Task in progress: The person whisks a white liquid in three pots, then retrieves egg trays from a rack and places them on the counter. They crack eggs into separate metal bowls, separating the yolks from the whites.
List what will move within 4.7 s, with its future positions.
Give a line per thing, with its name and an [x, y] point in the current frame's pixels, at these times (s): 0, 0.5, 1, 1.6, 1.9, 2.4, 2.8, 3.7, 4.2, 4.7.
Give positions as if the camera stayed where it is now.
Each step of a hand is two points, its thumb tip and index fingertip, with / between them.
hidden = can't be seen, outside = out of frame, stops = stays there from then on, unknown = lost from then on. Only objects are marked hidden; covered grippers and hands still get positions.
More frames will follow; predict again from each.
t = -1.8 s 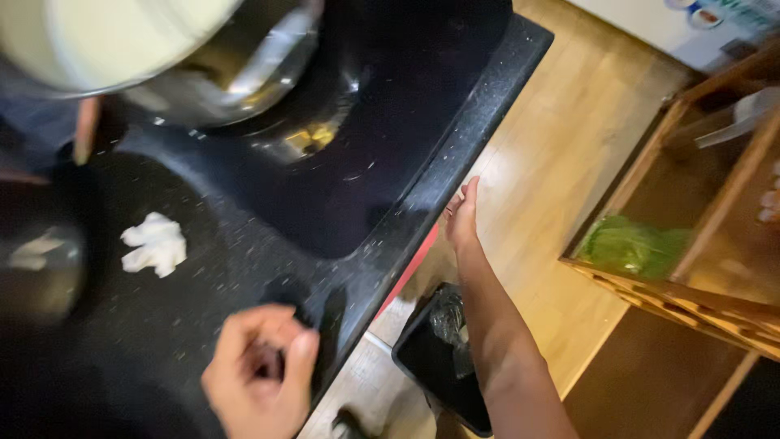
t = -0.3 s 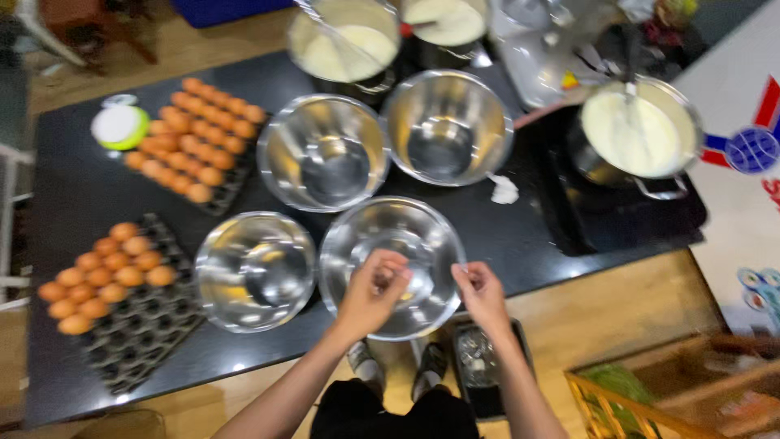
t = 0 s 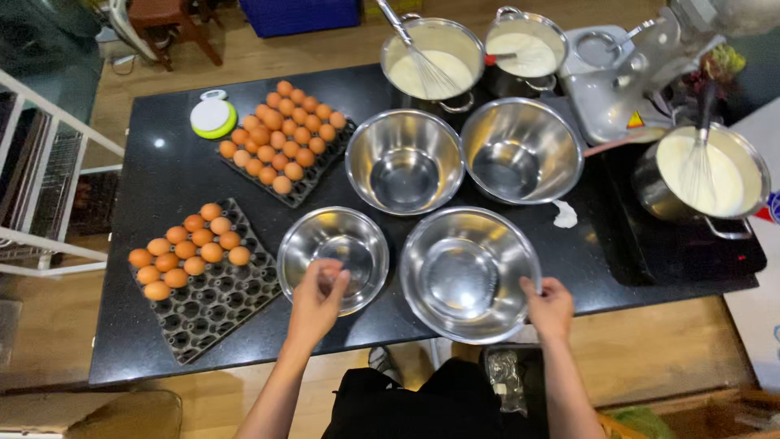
large steel mixing bowl: [470, 274] [524, 266] [506, 250] [528, 272] [531, 273] [530, 273] [525, 266] [506, 247] stops
small steel mixing bowl: [333, 260] [331, 257] [364, 254] [401, 275] stops
half-filled black egg tray: [205, 279] [205, 279] [205, 279] [205, 279] [205, 279] [205, 279] [205, 279] [207, 266] [216, 268] [257, 284]
left hand: [349, 275]/[342, 267] [393, 251]/[366, 227] [429, 269]/[407, 248] [447, 321]/[445, 291] [411, 266]/[406, 249] [388, 210]/[375, 190] [400, 217]/[397, 202] [209, 306]/[180, 345] [200, 314]/[156, 317] [210, 312]/[180, 283]
right hand: [523, 281]/[529, 287] [580, 270]/[585, 274] [559, 228]/[576, 226] [583, 271]/[601, 277] [584, 280]/[597, 284] [566, 283]/[590, 284] [558, 284]/[589, 288] [283, 296]/[278, 259] [274, 352]/[275, 314] [374, 336]/[377, 320]

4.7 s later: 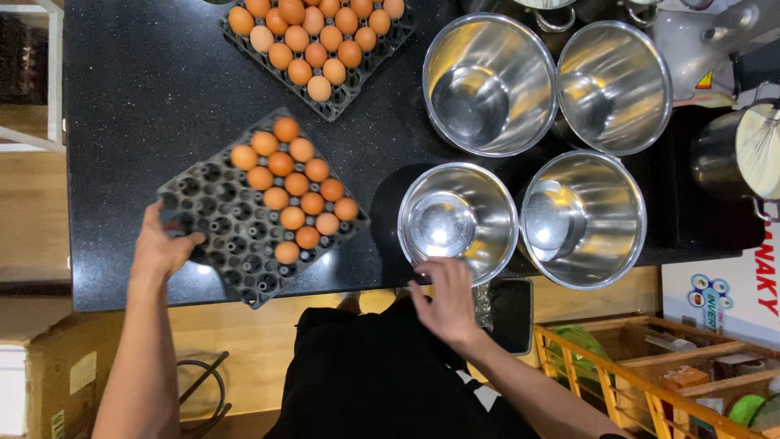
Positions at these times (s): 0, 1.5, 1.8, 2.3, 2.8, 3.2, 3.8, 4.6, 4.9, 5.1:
small steel mixing bowl: [458, 224] [458, 224] [458, 224] [442, 209] [431, 203] [434, 200] [441, 207] [446, 209] stops
half-filled black egg tray: [263, 207] [297, 207] stops
brown egg: [346, 210] [367, 249] [376, 255] [522, 231] [510, 225] [491, 227] [495, 227] [471, 213] [448, 207] [441, 209]
left hand: [205, 236]/[161, 197] [247, 224]/[230, 222] [313, 217]/[305, 211] [390, 236]/[372, 209] [385, 234]/[361, 204] [387, 226]/[365, 194] [396, 240]/[375, 197] [403, 230]/[390, 192] [449, 225]/[448, 197] [444, 219]/[444, 195]
right hand: [412, 283]/[419, 268] [372, 253]/[368, 242] [379, 270]/[382, 240] [505, 233]/[534, 221] [497, 232]/[521, 212] [486, 241]/[490, 215] [491, 244]/[492, 218] [468, 223]/[470, 201] [450, 198]/[445, 193] [448, 201]/[440, 197]

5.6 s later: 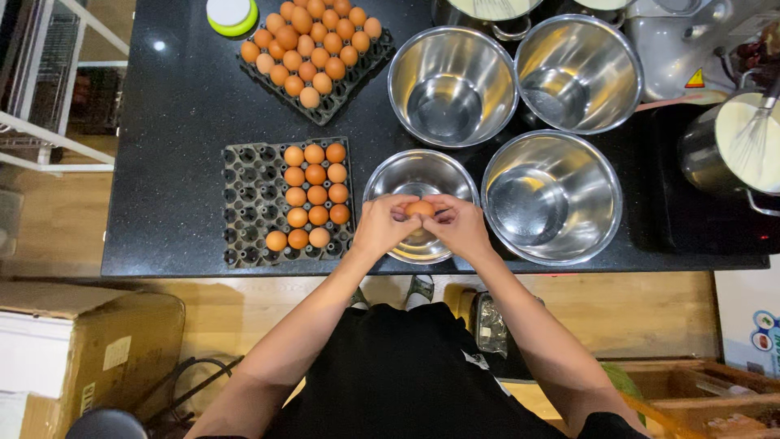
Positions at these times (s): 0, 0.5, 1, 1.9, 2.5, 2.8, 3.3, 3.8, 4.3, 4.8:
brown egg: [419, 211] [418, 214] [420, 206] [436, 195] [426, 194] [423, 193] [424, 194] [436, 193] [426, 198] [416, 195]
left hand: [418, 217]/[415, 197] [414, 217]/[413, 199] [407, 212]/[414, 194] [409, 200]/[422, 182] [412, 204]/[415, 182] [407, 203]/[408, 181] [409, 201]/[414, 180] [404, 199]/[414, 179] [412, 207]/[413, 185] [400, 200]/[404, 181]
right hand: [421, 218]/[425, 198] [425, 221]/[425, 201] [433, 212]/[427, 190] [446, 202]/[442, 179] [438, 200]/[438, 175] [441, 199]/[441, 175] [443, 198]/[433, 181] [448, 192]/[439, 177] [444, 196]/[442, 181] [445, 202]/[443, 188]

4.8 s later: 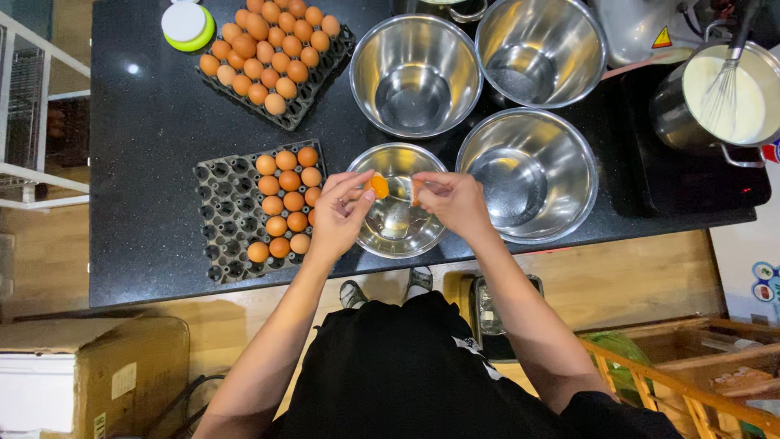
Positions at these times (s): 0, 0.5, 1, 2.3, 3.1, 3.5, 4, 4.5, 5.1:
brown egg: [388, 188] [395, 190] [406, 187] [397, 193] [411, 191] [402, 196] [401, 195] [537, 193] [529, 208]
left hand: [372, 195]/[373, 174] [382, 201]/[385, 177] [390, 206]/[395, 182] [365, 192]/[373, 176] [392, 185]/[404, 173] [390, 190]/[402, 178] [377, 191]/[393, 181] [487, 183]/[504, 170] [540, 210]/[551, 177]
right hand: [418, 191]/[415, 178] [411, 187]/[400, 174] [422, 177]/[411, 171] [431, 185]/[422, 179] [438, 186]/[429, 180] [418, 188]/[414, 183] [433, 185]/[424, 180] [549, 190]/[543, 183] [550, 204]/[531, 194]

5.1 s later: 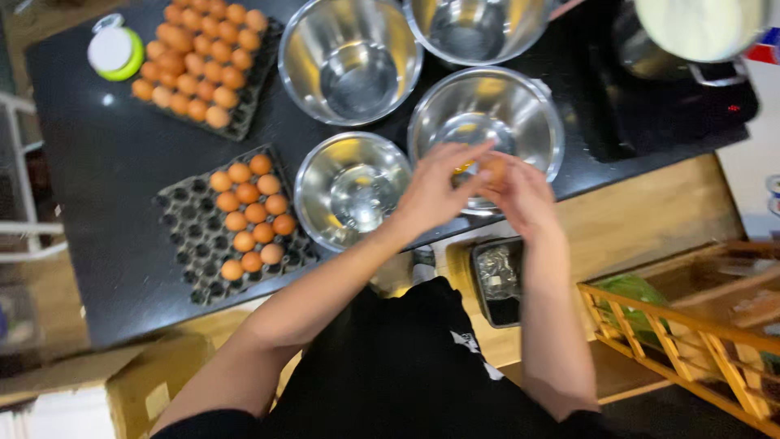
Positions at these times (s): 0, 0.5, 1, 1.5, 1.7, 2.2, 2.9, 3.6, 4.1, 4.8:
brown egg: [492, 171] [472, 261] stops
brown egg: [284, 224] [280, 222] [276, 219] [377, 203] [397, 190] [371, 179] [362, 174] [363, 174] [359, 171] [359, 159]
left hand: [486, 176]/[491, 138] [293, 223]/[293, 205] [290, 229]/[272, 206] [371, 213]/[345, 187] [343, 207]/[327, 196] [361, 197]/[354, 174] [360, 183]/[352, 170] [358, 181]/[351, 169] [349, 181]/[347, 162] [341, 176]/[342, 154]
right hand: [509, 164]/[491, 156] [589, 266]/[592, 258] [472, 183]/[467, 173] [374, 217]/[365, 190] [401, 205]/[389, 178] [376, 179]/[378, 163] [366, 184]/[367, 163] [366, 184]/[370, 163] [373, 171]/[367, 153] [380, 157]/[373, 137]

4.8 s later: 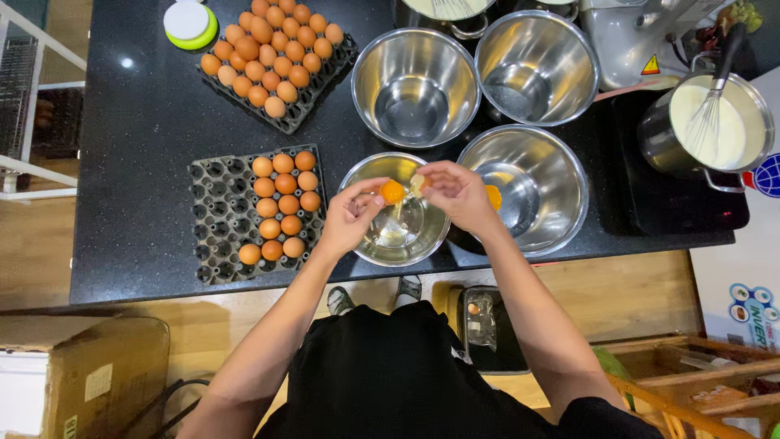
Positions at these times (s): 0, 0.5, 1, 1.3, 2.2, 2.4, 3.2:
left hand: [382, 200]/[387, 180] [383, 199]/[390, 179] [385, 196]/[399, 175] [376, 174]/[389, 153] [383, 190]/[391, 170] stops
right hand: [423, 192]/[420, 172] [420, 200]/[419, 177] [414, 199]/[414, 177] [421, 197]/[423, 176] [422, 193]/[418, 168] [428, 193]/[424, 171] [407, 199]/[412, 175]

